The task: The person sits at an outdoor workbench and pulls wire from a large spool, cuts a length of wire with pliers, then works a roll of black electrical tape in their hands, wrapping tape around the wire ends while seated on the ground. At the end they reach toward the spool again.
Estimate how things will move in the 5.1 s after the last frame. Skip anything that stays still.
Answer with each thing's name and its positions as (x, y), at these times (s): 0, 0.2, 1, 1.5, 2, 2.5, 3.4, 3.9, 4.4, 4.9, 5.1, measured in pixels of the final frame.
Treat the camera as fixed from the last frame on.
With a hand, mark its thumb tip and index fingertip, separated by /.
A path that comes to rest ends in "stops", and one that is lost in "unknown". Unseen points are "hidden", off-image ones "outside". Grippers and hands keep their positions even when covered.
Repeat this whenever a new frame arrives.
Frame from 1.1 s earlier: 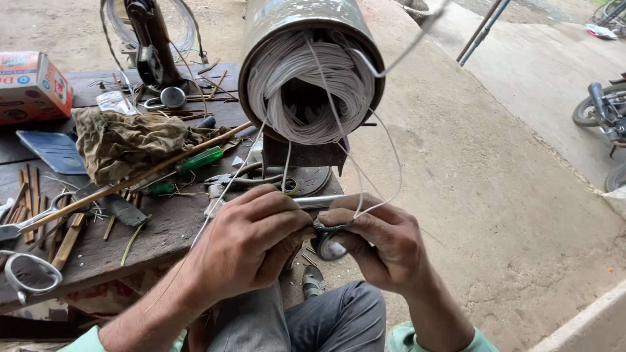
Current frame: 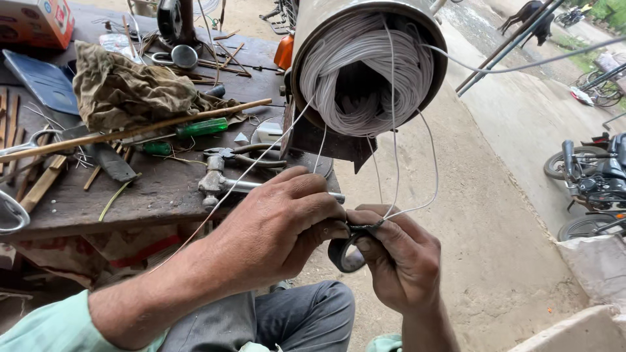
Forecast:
black electrical tape roll: (346, 254) (367, 272) (291, 210) (237, 163) stops
white wires with black taped joint: (366, 227) (360, 237) (348, 206) (348, 206) (353, 209) (383, 142) (376, 169) (401, 134) (381, 30) (398, 20) (412, 13)
long white lead wire with bare tip: (240, 177) (240, 177) (240, 177) (240, 177) (240, 177) (292, 103) (327, 157) (334, 146) (299, 143) (296, 162) (300, 148)
left hand: (334, 235)/(327, 224) (335, 208)/(337, 208) (259, 260)/(248, 225) (257, 277)/(252, 247) (330, 222)/(331, 193) (296, 169)/(291, 145) (323, 229)/(299, 155) (357, 209)/(359, 186) (310, 100)/(294, 68) (311, 98)/(312, 55) (313, 95)/(322, 45)
right hand: (359, 237)/(356, 215) (367, 251)/(352, 239) (295, 197)/(295, 192) (290, 223)/(291, 214) (379, 227)/(370, 199) (383, 157)/(413, 134) (401, 177)/(397, 154) (424, 138)/(428, 125) (403, 35)/(426, 23) (432, 10)/(448, 16) (446, 5)/(458, 17)

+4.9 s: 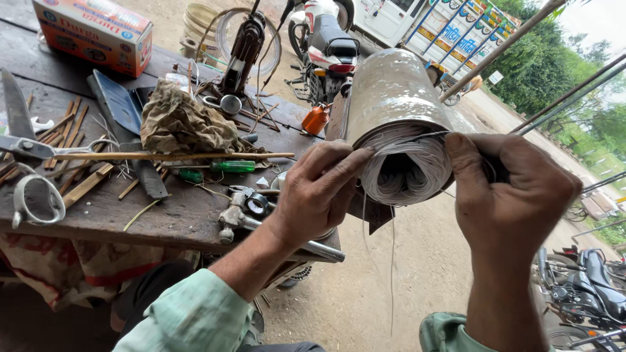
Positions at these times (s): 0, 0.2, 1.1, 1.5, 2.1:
white wires with black taped joint: (430, 135) (440, 132) (439, 187) (434, 184) hidden
long white lead wire with bare tip: (365, 220) (369, 211) (410, 248) stops
left hand: (359, 172)/(373, 146) (360, 170)/(379, 141) (376, 156)/(428, 148) (372, 165)/(433, 154) (398, 194)/(422, 170)
right hand: (458, 138)/(468, 144) (467, 137)/(473, 145) (445, 196)/(449, 195) (434, 201)/(437, 188) (435, 231)/(462, 197)

